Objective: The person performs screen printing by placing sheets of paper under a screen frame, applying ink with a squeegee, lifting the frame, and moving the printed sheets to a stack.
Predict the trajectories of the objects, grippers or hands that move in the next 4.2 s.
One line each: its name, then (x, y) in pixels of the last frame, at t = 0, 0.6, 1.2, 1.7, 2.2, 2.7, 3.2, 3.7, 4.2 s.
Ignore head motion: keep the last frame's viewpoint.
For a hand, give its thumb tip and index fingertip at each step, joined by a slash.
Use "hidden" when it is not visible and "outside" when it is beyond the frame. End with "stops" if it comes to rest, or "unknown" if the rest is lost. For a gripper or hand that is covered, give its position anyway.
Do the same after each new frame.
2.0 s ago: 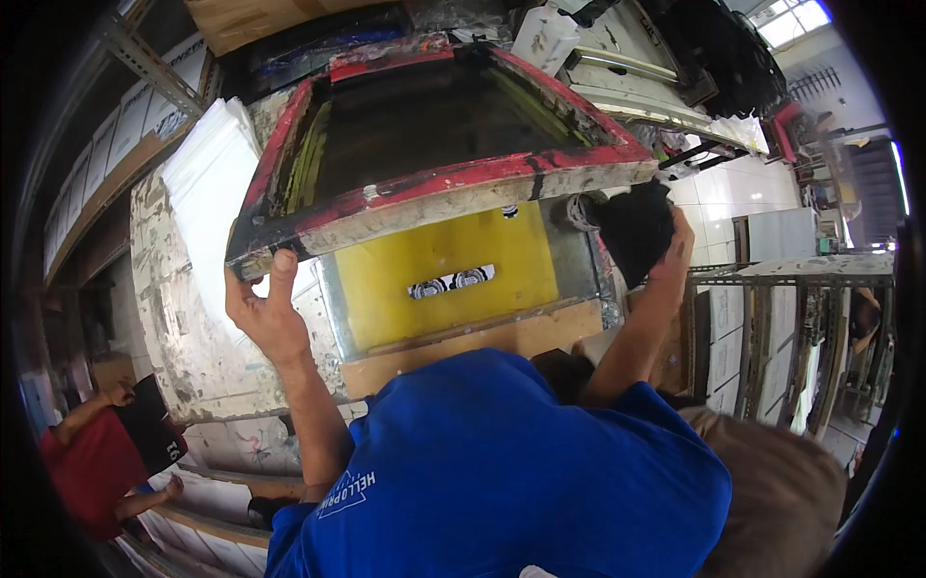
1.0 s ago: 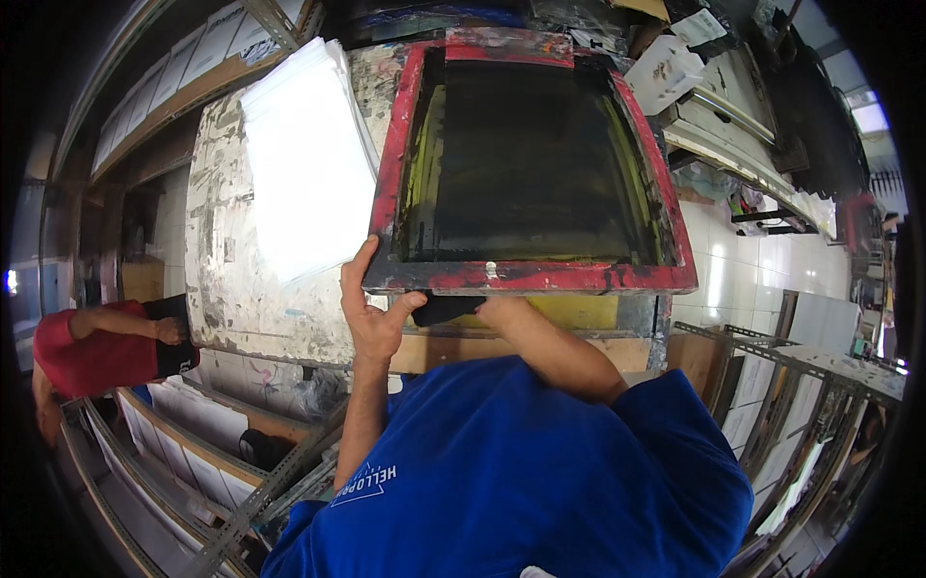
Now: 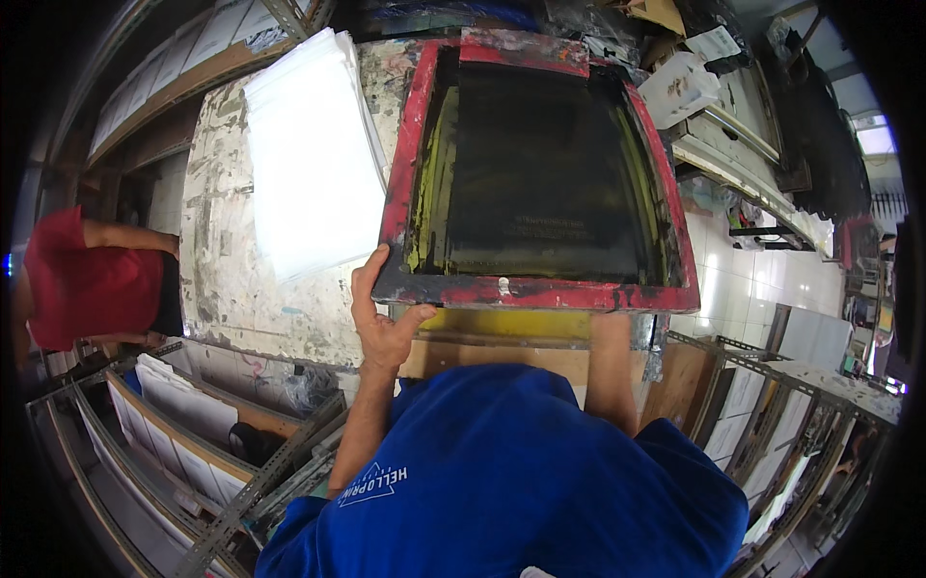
red screen printing frame: (538, 179) (540, 170) (537, 172) (538, 174) (543, 172) (539, 179) (543, 183) (592, 84) (591, 98)
black rag: hidden hidden hidden hidden hidden (701, 300) (635, 352) stops
scrap sheet with overlapping test prints: hidden hidden hidden hidden hidden hidden hidden (316, 329) (324, 286)
left hand: (441, 309)/(384, 250) (434, 309)/(375, 246) (439, 324)/(379, 259) (439, 329)/(384, 263) (438, 322)/(379, 259) (440, 285)/(380, 229) (499, 240)/(392, 200) (368, 359)/(362, 362) (333, 296)/(333, 300)

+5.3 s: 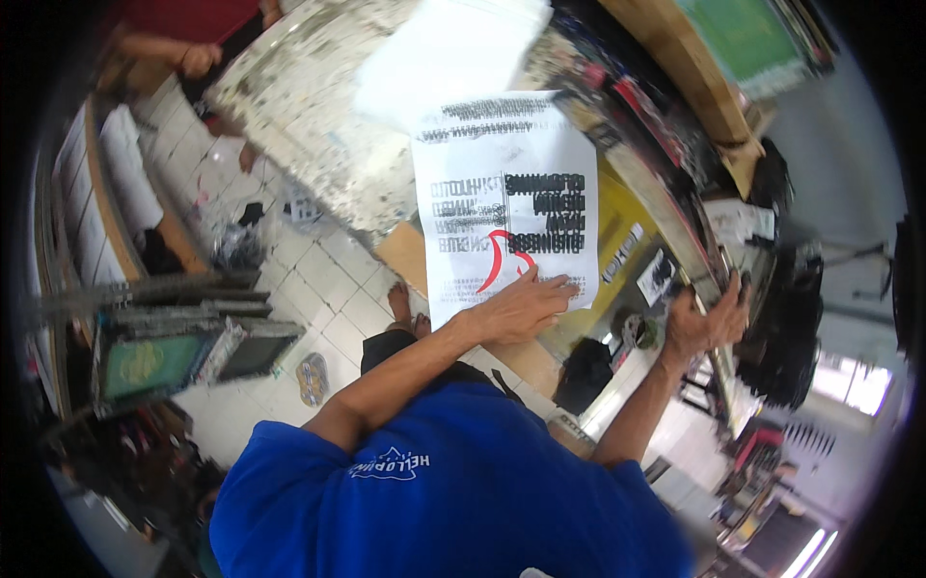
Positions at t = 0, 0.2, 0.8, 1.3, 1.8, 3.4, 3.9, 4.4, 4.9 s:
red screen printing frame: (644, 166) (630, 165) (631, 149) (637, 149) (640, 148) (568, 187) (568, 187) (573, 188) (578, 185)
red ink-stained squeegee: (654, 116) (654, 116) (654, 116) (654, 116) (654, 116) (654, 116) (630, 113) (605, 168) (552, 231)
scrap sheet with overlapping test prints: (503, 210) (516, 218) (489, 204) (517, 209) (535, 219) hidden hidden hidden hidden
left hand: (553, 321)/(562, 308) (532, 313)/(546, 296) (386, 153)/(387, 138) (465, 230)/(482, 202) (499, 225)/(522, 192) (457, 252)/(437, 188) (460, 260)/(439, 190) (461, 254)/(443, 185) (466, 247)/(451, 179)
right hand: (699, 288)/(738, 267) (685, 280)/(724, 261) (694, 272)/(734, 252) (696, 272)/(733, 254) (696, 268)/(734, 253) (621, 169)/(658, 146) (628, 126)/(635, 105) (598, 181)/(599, 156) (551, 261)/(561, 214)

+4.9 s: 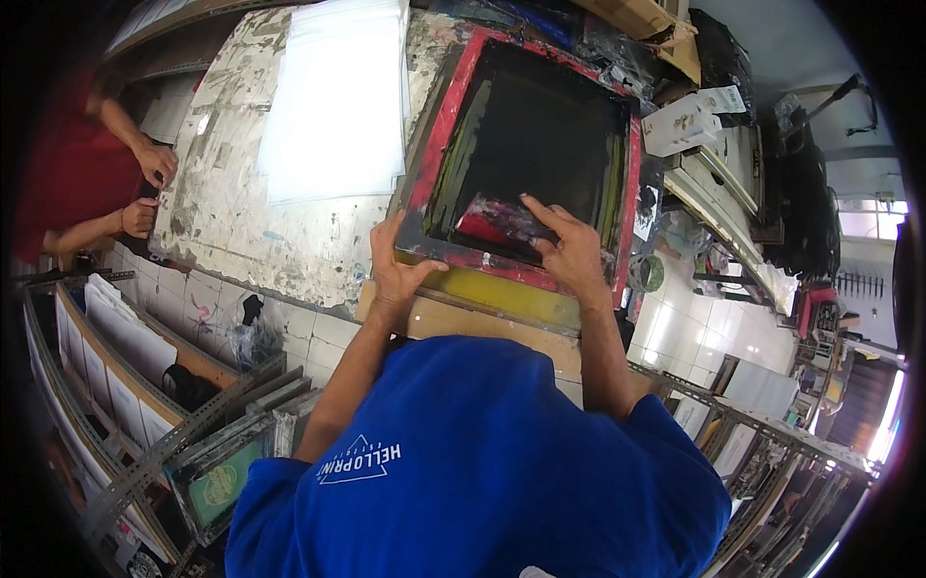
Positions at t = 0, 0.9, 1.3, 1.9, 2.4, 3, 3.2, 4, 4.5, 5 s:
red screen printing frame: (532, 159) (527, 163) (526, 162) (526, 163) (579, 130) (606, 60) (611, 59) (630, 42) (590, 42) (600, 38)
red ink-stained squeegee: (521, 228) (550, 110) (560, 64) (597, 92) (651, 153) (682, 63) (683, 65) (677, 21) outside outside
scrap sheet with overlapping test prints: hidden hidden hidden hidden (529, 237) (519, 177) (513, 175) (395, 233) (314, 370) (338, 322)
left hand: (449, 268)/(405, 212) (443, 279)/(405, 224) (446, 279)/(402, 225) (443, 277)/(400, 225) (467, 169)/(387, 110) (460, 178)/(435, 165) (450, 176)/(431, 162) (316, 277)/(319, 268) (313, 423)/(310, 415) (292, 334)/(282, 332)
right hand: (536, 249)/(526, 200) (545, 137)/(548, 96) (559, 81)/(559, 50) (598, 105)/(606, 77) (602, 180)/(597, 115) (641, 66)/(642, 13) (637, 65)/(638, 12) (658, 24)/outside (668, 1)/outside (678, 7)/outside

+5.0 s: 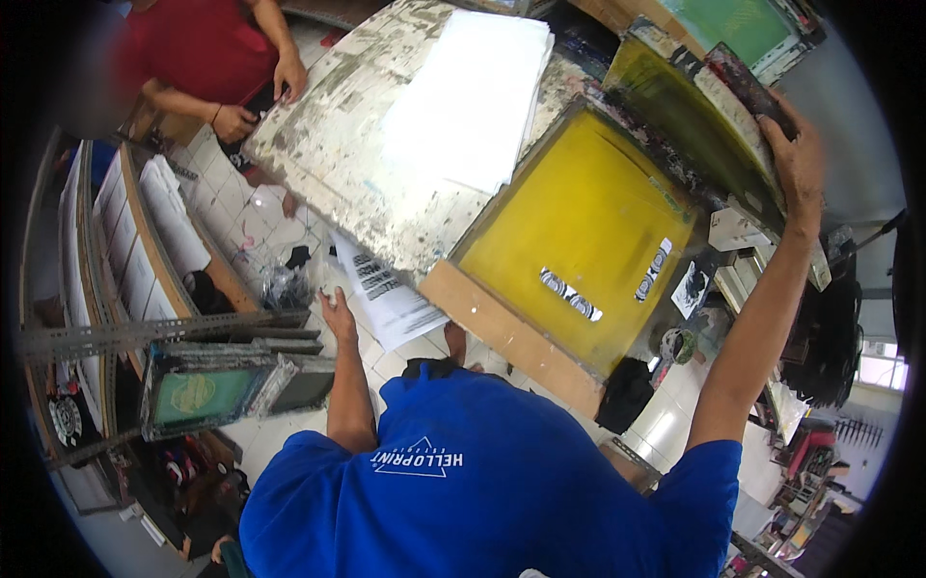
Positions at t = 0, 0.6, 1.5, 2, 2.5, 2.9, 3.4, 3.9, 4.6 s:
red screen printing frame: (702, 123) (714, 117) (726, 158) (722, 150) (672, 178) (614, 219) (608, 213) (604, 213) (623, 209)
red ink-stained squeegee: (750, 90) (757, 93) hidden hidden (667, 188) (582, 274) (629, 206) (654, 141) (629, 218)
white sheet for TRNOVR print: hidden (512, 130) (611, 227) (612, 226) (632, 243) hidden hidden hidden hidden
left hand: (336, 288)/(327, 283) (529, 199)/(533, 181) (590, 303)/(611, 287) (598, 301)/(617, 281) (568, 201)/(521, 121) (498, 272)/(492, 219) (494, 279)/(489, 228) (494, 282)/(487, 229) (512, 260)/(490, 204)
right hand: (764, 112)/(766, 86) (766, 118)/(769, 90) (765, 117)/(765, 95) (756, 112)/(756, 93) (674, 211)/(694, 171) (577, 284)/(590, 240) (622, 212)/(632, 177) (652, 150)/(656, 125) (647, 240)/(657, 193)

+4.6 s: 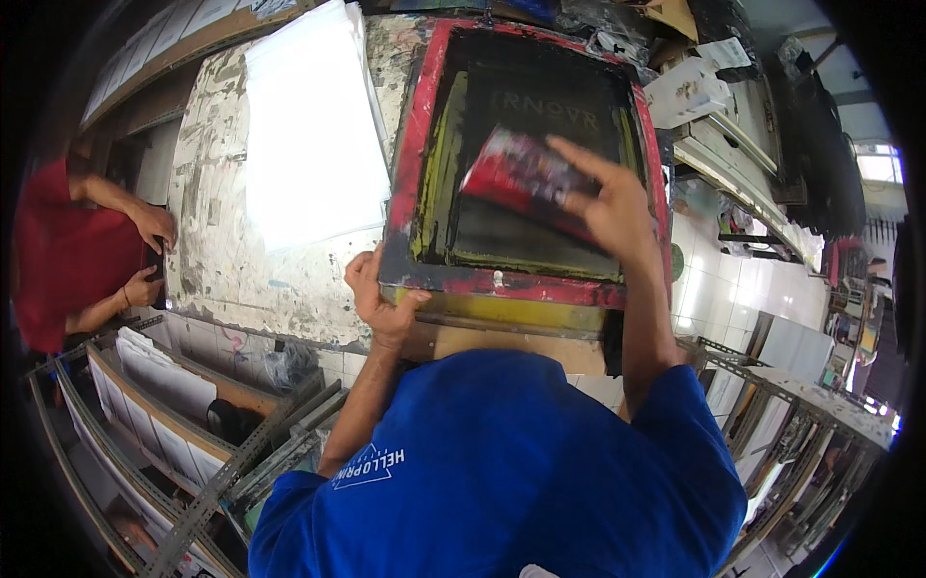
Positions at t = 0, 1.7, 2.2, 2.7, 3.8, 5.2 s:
red screen printing frame: (528, 162) hidden hidden (601, 4) (627, 33) (551, 147)
red ink-stained squeegee: (535, 181) hidden hidden hidden hidden (551, 167)
white sheet for TRNOVR print: hidden (320, 182) (242, 249) stops
white sheet for TRNOVR print: hidden hidden hidden (313, 112) (455, 153) (536, 268)
left hand: (434, 290)/(381, 247) (212, 206)/(213, 210) (274, 187)/(257, 185) (377, 169)/(368, 166) (511, 219)/(518, 186) (432, 238)/(335, 155)

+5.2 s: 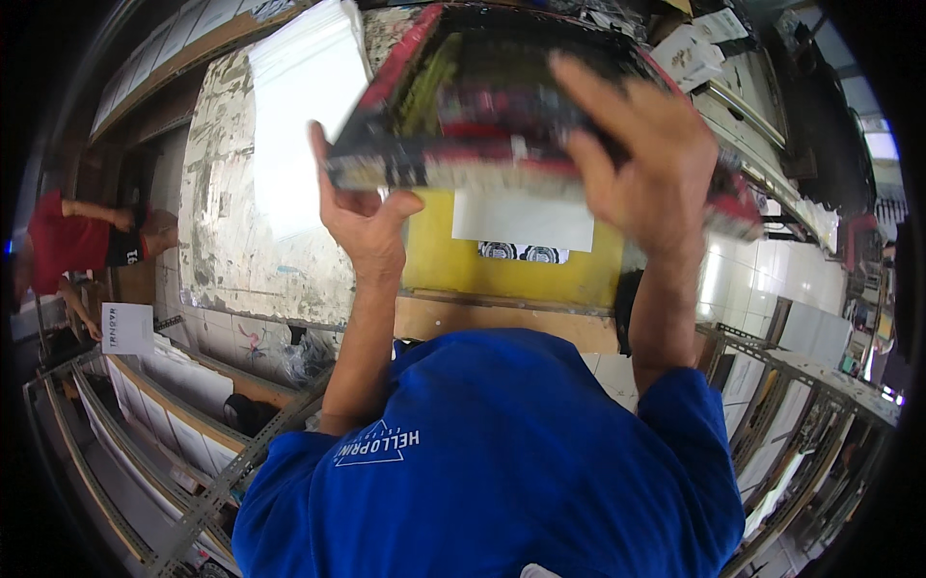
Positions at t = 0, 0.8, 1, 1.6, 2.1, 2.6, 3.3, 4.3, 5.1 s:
red screen printing frame: (528, 101) (524, 137) (520, 139) (520, 140) (522, 137) (532, 107) outside outside outside
red ink-stained squeegee: (528, 118) (535, 166) (539, 110) (528, 26) (569, 40) (535, 157) outside outside outside
white sheet for TRNOVR print: (521, 220) (521, 220) (521, 220) (521, 220) (521, 220) (521, 220) (527, 157) (281, 188) (250, 206)
left hand: (418, 197)/(330, 131) (442, 274)/(407, 231) (444, 278)/(407, 232) (446, 281)/(405, 233) (444, 280)/(398, 235) (411, 209)/(353, 171) (469, 76)/(463, 71) (204, 237)/(205, 237) (426, 165)/(418, 149)
right hand: (577, 134)/(552, 64) (529, 179)/(518, 136) (531, 118)/(520, 79) (525, 35)/(514, 8) (573, 40)/(576, 7) (570, 174)/(537, 106) outside outside outside

